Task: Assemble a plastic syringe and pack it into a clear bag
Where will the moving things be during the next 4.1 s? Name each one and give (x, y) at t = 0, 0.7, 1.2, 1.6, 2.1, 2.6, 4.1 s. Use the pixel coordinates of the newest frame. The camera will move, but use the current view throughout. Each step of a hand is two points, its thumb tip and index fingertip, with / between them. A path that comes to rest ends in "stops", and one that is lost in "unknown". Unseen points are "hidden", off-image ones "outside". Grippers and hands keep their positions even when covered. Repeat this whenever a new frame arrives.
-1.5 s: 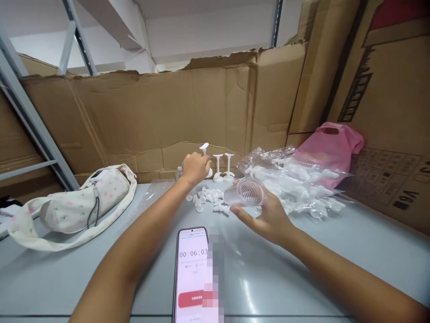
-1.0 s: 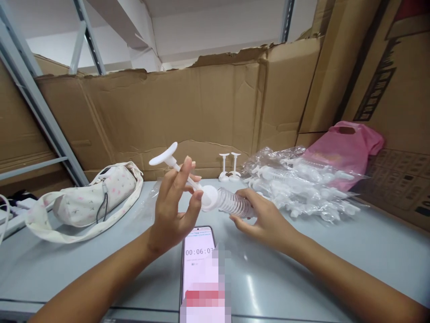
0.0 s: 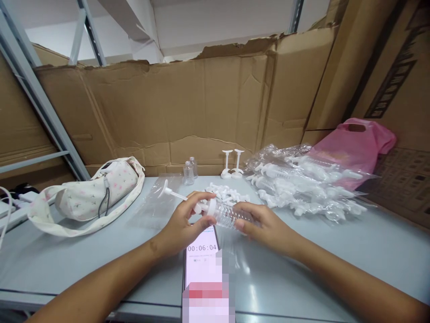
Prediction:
clear syringe barrel: (232, 215) (234, 219) (240, 225) (232, 211) (232, 213) (237, 201) (231, 215)
white plunger with cap: (188, 200) (190, 203) (189, 211) (192, 194) (192, 200) (203, 185) (202, 198)
left hand: (215, 217)/(216, 199) (214, 226)/(218, 200) (215, 236)/(223, 207) (214, 220)/(211, 184) (208, 207)/(211, 202) (196, 195)/(194, 174) (227, 228)/(232, 207)
right hand: (232, 220)/(233, 224) (237, 211)/(241, 234) (242, 211)/(249, 242) (237, 206)/(241, 225) (234, 227)/(229, 208) (233, 211)/(233, 197) (229, 229)/(221, 207)

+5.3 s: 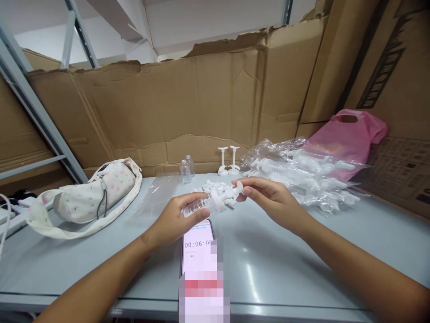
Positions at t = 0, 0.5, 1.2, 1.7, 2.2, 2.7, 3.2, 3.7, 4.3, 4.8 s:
clear syringe barrel: (199, 207) (199, 221) (199, 225) (220, 170) (210, 187) (209, 189) (210, 189) (213, 182) (216, 173) (222, 190)
white plunger with cap: (226, 194) (230, 208) (231, 215) (241, 183) (232, 191) (232, 193) (231, 192) (234, 185) (244, 173) (251, 177)
clear plastic bag: (155, 198) (155, 198) (155, 198) (155, 198) (155, 198) (156, 197) (138, 222) (111, 176) (129, 250) (140, 254)
left hand: (210, 210)/(210, 196) (205, 210)/(211, 226) (207, 209)/(214, 224) (167, 198)/(168, 191) (159, 216)/(162, 217) (162, 207)/(157, 215) (147, 185)/(151, 182) (82, 160)/(90, 164) (179, 197)/(172, 197) (192, 211)/(187, 205)
right hand: (243, 187)/(231, 186) (244, 201)/(224, 202) (246, 212)/(225, 213) (251, 194)/(240, 182) (240, 195)/(228, 190) (239, 195)/(226, 192) (239, 194)/(227, 191) (241, 188)/(232, 186) (256, 170)/(243, 167) (262, 168)/(247, 171)

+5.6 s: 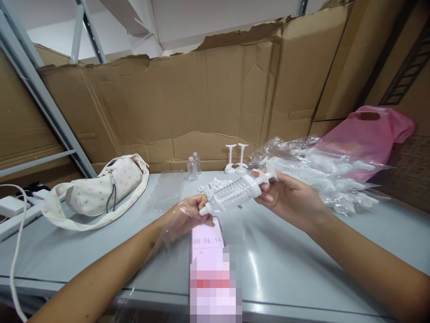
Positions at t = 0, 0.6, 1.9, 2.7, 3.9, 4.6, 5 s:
clear syringe barrel: (230, 196) (228, 221) (232, 216) (234, 240) (255, 189) (250, 190) (257, 195)
white plunger with cap: (261, 179) (251, 192) (257, 190) (259, 202) (277, 167) (267, 163) (273, 169)
clear plastic bag: (169, 251) (181, 262) (210, 244) (233, 240) (264, 185) (254, 189) (265, 188)
left hand: (203, 222)/(199, 210) (216, 230)/(204, 225) (245, 191)/(238, 185) (272, 172)/(267, 167) (239, 200)/(231, 211) (230, 190)/(223, 205) (243, 203)/(230, 206)
right hand: (270, 169)/(258, 175) (256, 182)/(245, 187) (270, 174)/(251, 183) (267, 182)/(257, 166) (272, 184)/(250, 170) (264, 181)/(248, 177) (267, 191)/(252, 177)

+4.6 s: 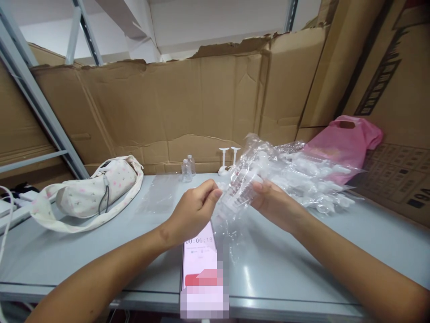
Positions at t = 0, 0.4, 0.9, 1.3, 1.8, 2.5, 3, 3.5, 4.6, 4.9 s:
clear syringe barrel: (239, 190) (245, 196) (232, 204) (237, 205) (235, 210) (227, 212) (229, 218) (240, 204) (233, 202) (242, 196)
white plunger with cap: (254, 166) (258, 172) (240, 171) (240, 170) (233, 178) (229, 178) (234, 180) (240, 170) (239, 177) (240, 172)
clear plastic bag: (239, 188) (246, 188) (233, 197) (235, 198) (233, 198) (221, 187) (226, 187) (233, 179) (235, 173) (233, 167)
left hand: (220, 191)/(214, 204) (232, 203)/(220, 206) (225, 193)/(218, 205) (223, 191)/(217, 202) (225, 189)/(217, 197) (216, 182)/(213, 186) (224, 183)/(219, 188) (231, 206)/(224, 210) (222, 199)/(222, 201) (221, 196)/(215, 203)
right hand: (251, 182)/(237, 179) (253, 191)/(241, 179) (243, 201)/(229, 188) (246, 199)/(231, 187) (239, 212)/(225, 187) (239, 217)/(217, 189) (235, 221)/(216, 192) (238, 199)/(232, 185) (231, 204)/(228, 188) (235, 199)/(234, 181)

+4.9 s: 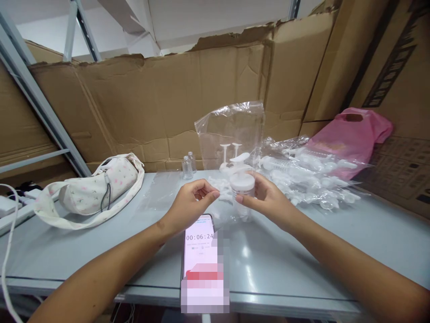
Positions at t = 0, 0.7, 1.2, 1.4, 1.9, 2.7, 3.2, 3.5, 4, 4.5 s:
clear syringe barrel: (242, 193) (262, 194) (261, 201) (263, 202) (266, 207) (270, 190) (265, 190) (264, 191) (265, 191) (259, 210)
white plunger with cap: (241, 168) (237, 184) (237, 195) (239, 195) (239, 201) (248, 183) (243, 183) (242, 185) (243, 185) (233, 200)
clear plastic bag: (233, 163) (239, 184) (246, 207) (248, 208) (251, 213) (251, 191) (246, 190) (245, 192) (251, 196) (250, 216)
small white nozzle tips: hidden hidden hidden hidden hidden hidden hidden hidden (209, 187) (197, 179)
left hand: (221, 192)/(215, 200) (199, 181)/(199, 166) (204, 193)/(204, 195) (200, 186)/(199, 189) (199, 189)/(194, 191) (206, 191)/(205, 183) (210, 195)/(208, 187) (212, 192)/(210, 187) (207, 191)/(205, 194) (196, 181)/(195, 186)
right hand: (235, 195)/(234, 178) (250, 204)/(240, 190) (251, 214)/(244, 205) (255, 214)/(252, 208) (258, 220)/(249, 213) (260, 200)/(254, 193) (255, 201)/(251, 194) (255, 202)/(252, 196) (254, 197)/(251, 185) (252, 218)/(248, 210)

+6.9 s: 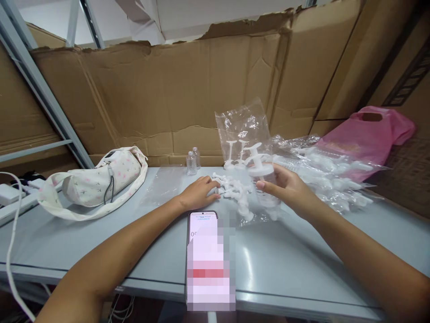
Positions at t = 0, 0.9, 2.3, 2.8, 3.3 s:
clear syringe barrel: (265, 185) (264, 187) (264, 199) (260, 210) (260, 214)
white plunger with cap: (255, 158) (254, 160) (241, 179) (234, 193) (233, 200)
clear plastic bag: (250, 161) (249, 163) (250, 201) (251, 220) (248, 224)
small white nozzle tips: (245, 212) (245, 211) (262, 234) (267, 254) (269, 259)
left hand: (220, 196)/(220, 190) (214, 196)/(217, 193) (207, 178)/(205, 180) (205, 174)/(203, 177) (198, 166)/(199, 174)
right hand: (254, 182)/(252, 171) (253, 181)/(251, 172) (249, 196)/(263, 199) (249, 213)/(244, 211) (248, 220)/(245, 216)

